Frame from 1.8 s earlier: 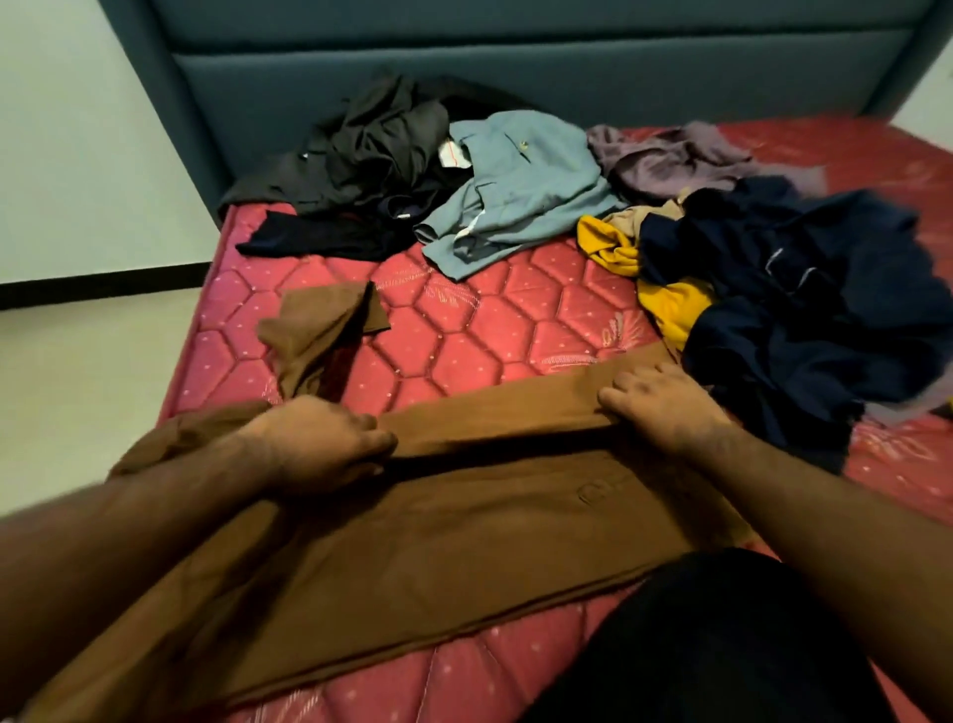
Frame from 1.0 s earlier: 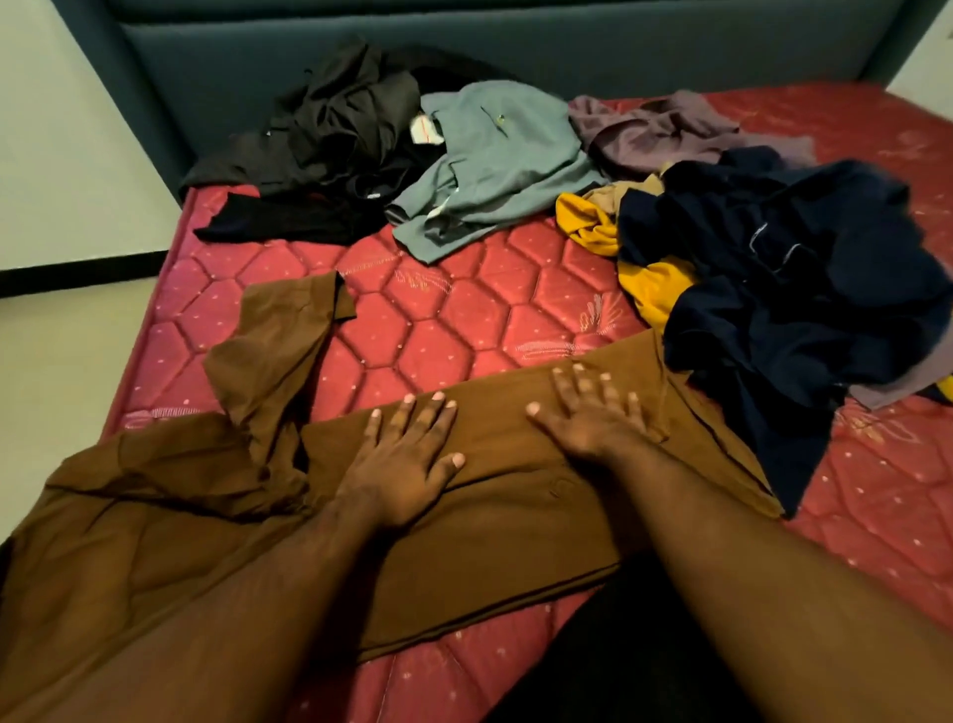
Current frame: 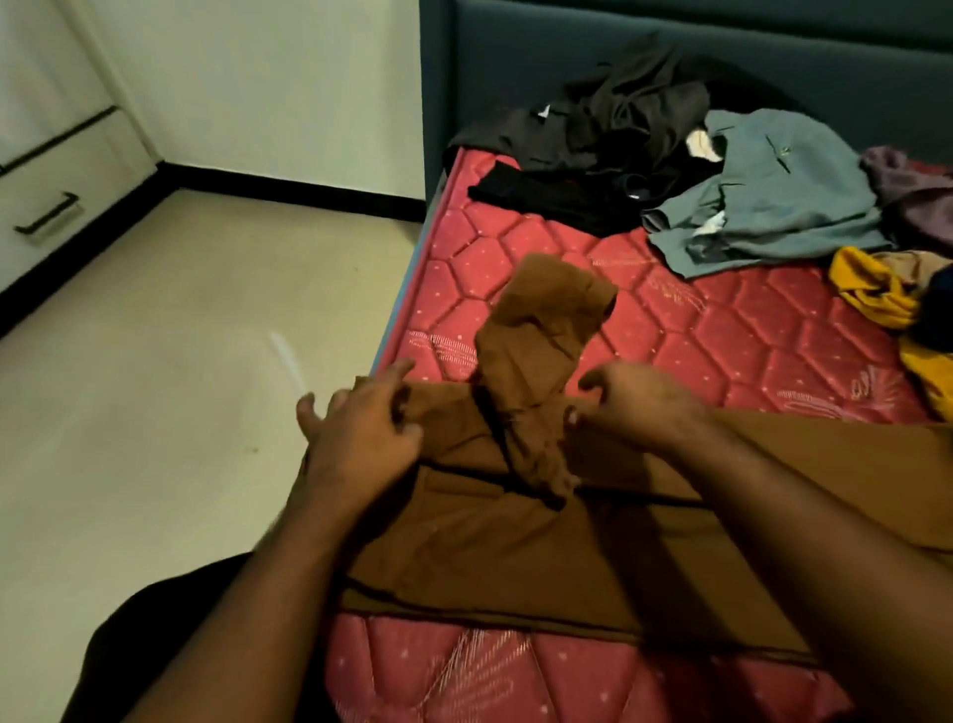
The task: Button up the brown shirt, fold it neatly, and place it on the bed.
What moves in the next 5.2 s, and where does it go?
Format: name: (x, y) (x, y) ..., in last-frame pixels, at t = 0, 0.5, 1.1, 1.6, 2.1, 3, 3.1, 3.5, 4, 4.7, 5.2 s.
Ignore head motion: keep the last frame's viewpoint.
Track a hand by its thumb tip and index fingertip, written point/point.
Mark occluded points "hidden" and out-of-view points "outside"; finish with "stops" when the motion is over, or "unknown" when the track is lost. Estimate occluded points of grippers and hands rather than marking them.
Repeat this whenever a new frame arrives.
brown button-up shirt: (581, 522) (591, 524) (596, 514) (588, 516) (615, 508) (630, 520) (629, 522) (625, 511) (610, 519) (673, 545) (658, 531)
left hand: (411, 418)/(411, 349) (470, 440)/(461, 429) (464, 435)/(467, 424) (467, 440)/(474, 416) (450, 467)/(469, 449) (612, 412)/(579, 404) (644, 428)/(608, 421) (659, 404)/(649, 403) (697, 466)/(671, 413) (798, 507)/(748, 429) outside/(903, 475)
right hand: (583, 419)/(581, 385) (563, 337)/(538, 312) (535, 370)/(525, 348) (530, 333)/(501, 316) (886, 326)/(907, 319) (888, 465)/(910, 448) (866, 467)/(907, 469) (883, 435)/(926, 428) (913, 460)/(943, 444) (898, 497)/(924, 444) (933, 498)/(952, 476)

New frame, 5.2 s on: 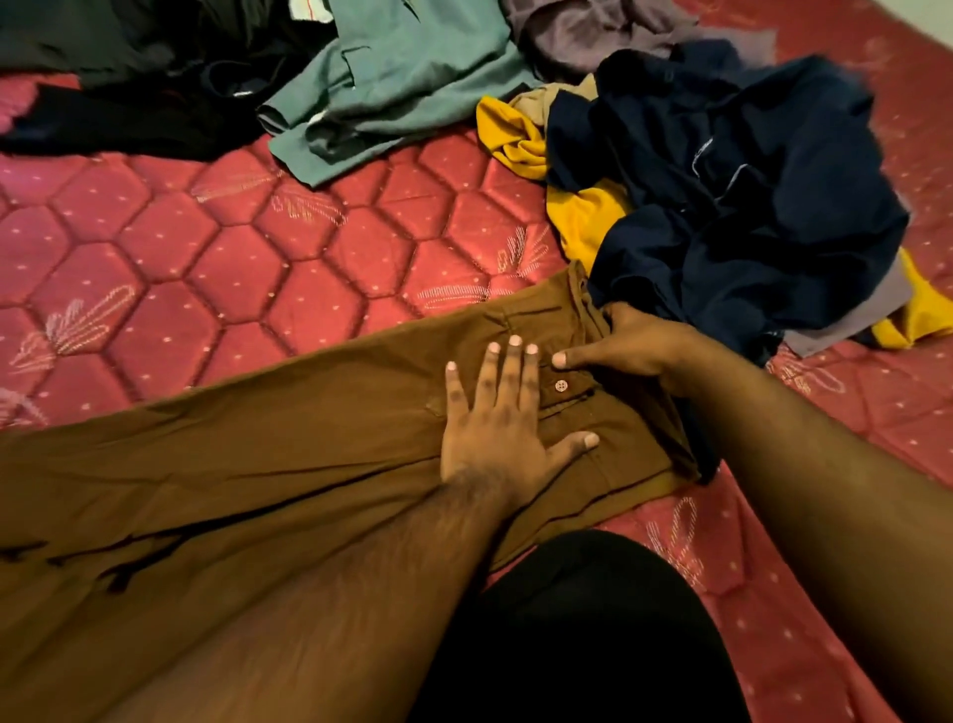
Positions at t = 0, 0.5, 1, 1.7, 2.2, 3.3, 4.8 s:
brown button-up shirt: (290, 514) (170, 553) (193, 527) (183, 512) outside outside outside
left hand: (591, 428)/(527, 343) (423, 331)/(496, 357) (451, 400)/(497, 396) (443, 389)/(444, 378) (185, 362)/(257, 405) outside outside
right hand: (552, 356)/(588, 319) (421, 330)/(404, 344) (497, 379)/(501, 391) (491, 363)/(512, 366) (249, 460)/(258, 407) outside outside

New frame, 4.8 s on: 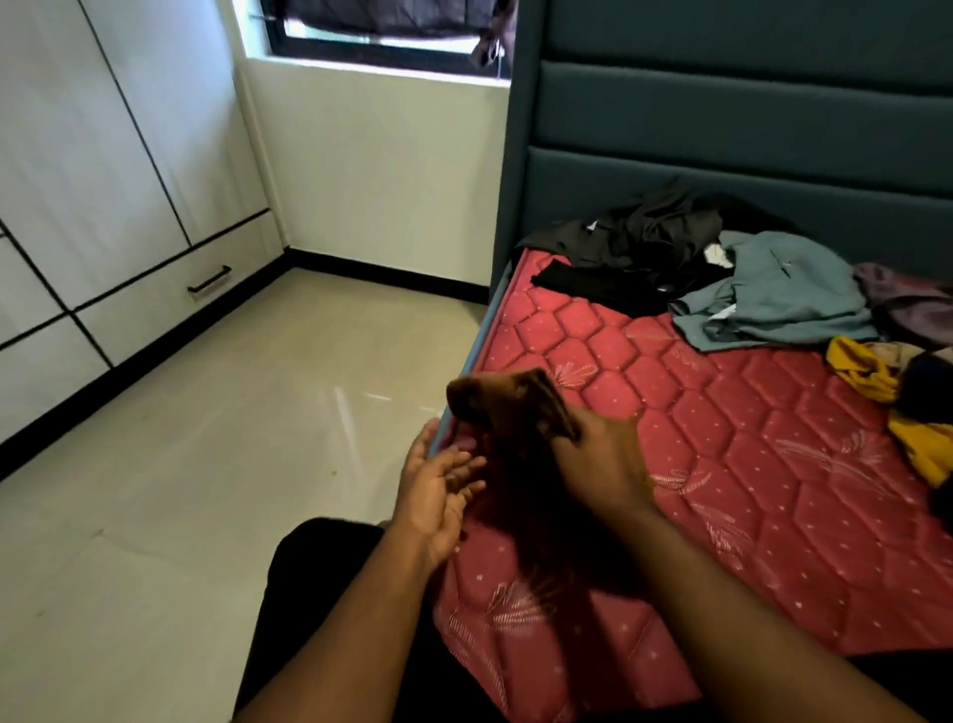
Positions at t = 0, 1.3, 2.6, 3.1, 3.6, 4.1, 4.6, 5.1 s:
brown button-up shirt: (521, 425) (586, 574) (577, 567) (577, 556) (575, 555) (571, 432) (573, 364) (563, 329)
left hand: (469, 457)/(451, 424) (563, 403)/(547, 418) (605, 434)/(580, 397) (652, 568)/(642, 521) (533, 443)/(498, 437) (527, 323)/(522, 315) (530, 278)/(520, 271) (515, 322)/(517, 291)
right hand: (550, 431)/(530, 421) (658, 438)/(662, 427) (683, 452)/(692, 433) (661, 469)/(680, 473) (677, 467)/(675, 487) (643, 344)/(634, 349) (624, 288)/(623, 300) (608, 349)/(616, 325)

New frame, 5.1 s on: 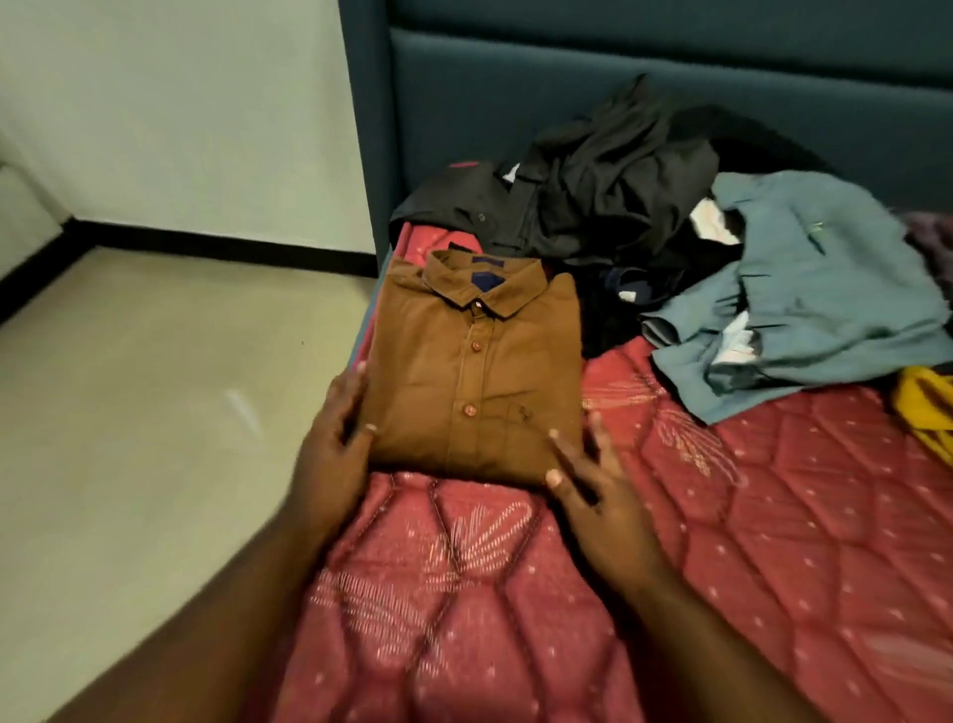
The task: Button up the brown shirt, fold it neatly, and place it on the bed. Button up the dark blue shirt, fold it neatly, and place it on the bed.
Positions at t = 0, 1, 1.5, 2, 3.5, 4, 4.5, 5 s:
brown button-up shirt: (474, 373) (444, 337) stops
left hand: (368, 425)/(363, 361) outside outside outside unknown
right hand: (546, 472)/(556, 419) outside outside outside unknown

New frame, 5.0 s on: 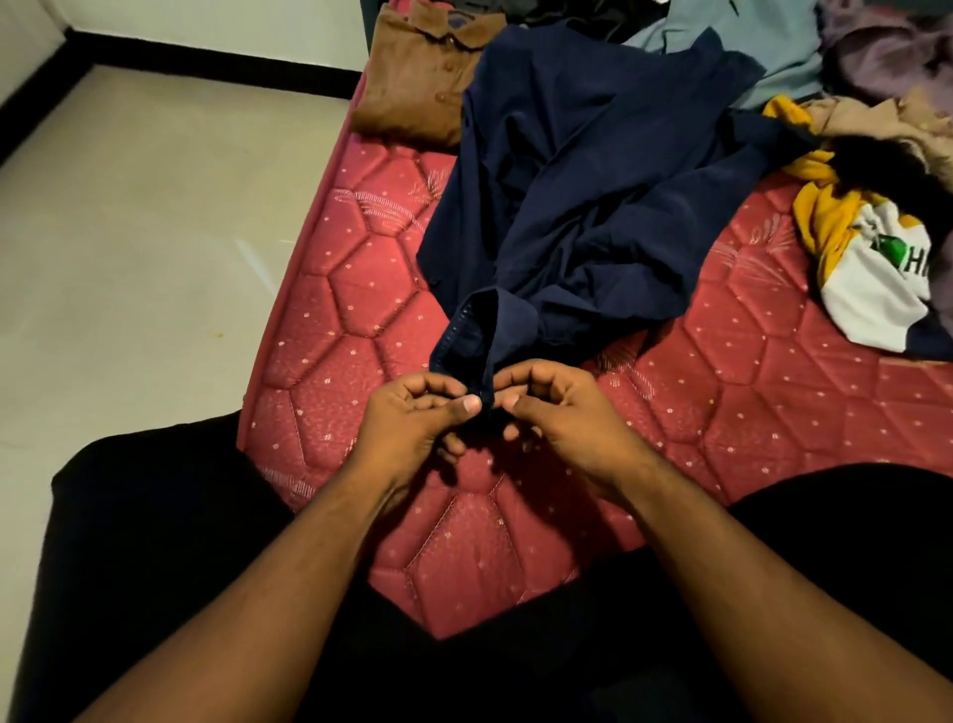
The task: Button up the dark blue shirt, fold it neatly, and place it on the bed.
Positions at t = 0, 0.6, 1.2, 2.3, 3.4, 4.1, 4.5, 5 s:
dark blue shirt: (581, 201) (583, 199) (594, 181) hidden (513, 278) (511, 294) (549, 386) (538, 385)
left hand: (477, 405)/(466, 394) (478, 407)/(482, 409) (475, 371)/(482, 379) unknown
right hand: (499, 397)/(492, 388) (491, 413)/(498, 418) (504, 378)/(516, 378) outside (515, 342)/(507, 292) (510, 364)/(492, 316) (631, 515)/(662, 518) (439, 502)/(443, 485)

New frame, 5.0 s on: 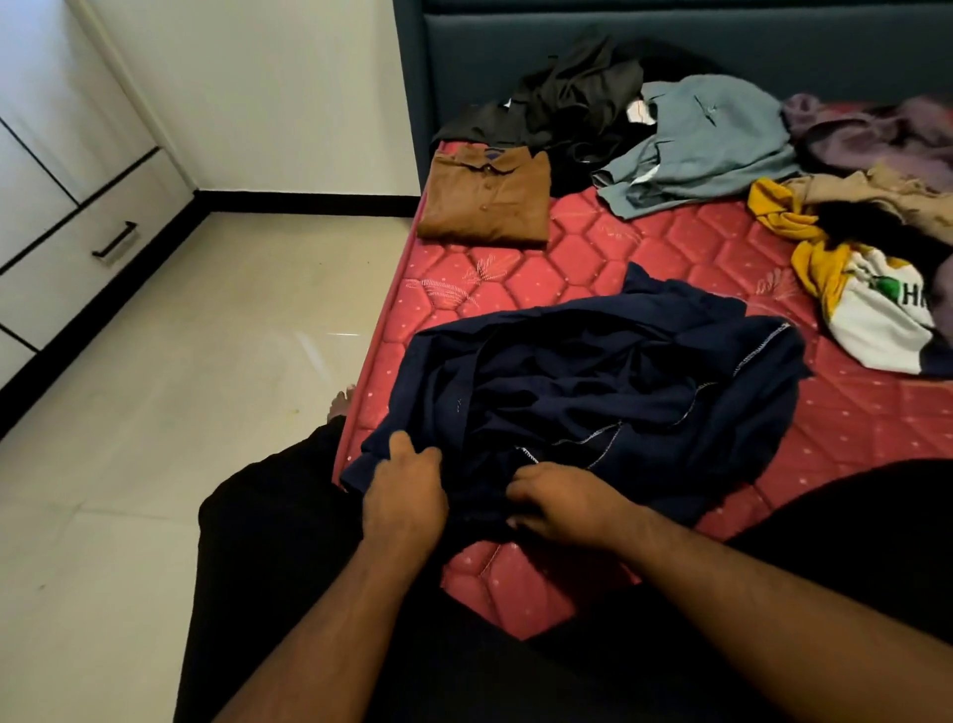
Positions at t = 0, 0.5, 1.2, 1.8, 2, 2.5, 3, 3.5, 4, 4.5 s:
dark blue shirt: (581, 410) (595, 388) (601, 378) (595, 365) (591, 366) (592, 369) (594, 372) (599, 371) (596, 377) (599, 381)
left hand: (437, 481)/(431, 463) (470, 411)/(478, 422) (526, 435)/(529, 419) (509, 422)/(511, 409) (504, 421)/(505, 408) (525, 440)/(537, 412) (523, 449)/(532, 430) (517, 458)/(529, 436) (505, 463)/(506, 441) (505, 459)/(514, 428)
right hand: (506, 513)/(508, 502) (511, 463)/(504, 449) (534, 433)/(538, 417) (520, 430)/(510, 400) (514, 425)/(509, 415) (529, 428)/(516, 403) (526, 439)/(514, 405) (522, 438)/(530, 435) (513, 447)/(517, 443) (519, 439)/(516, 438)

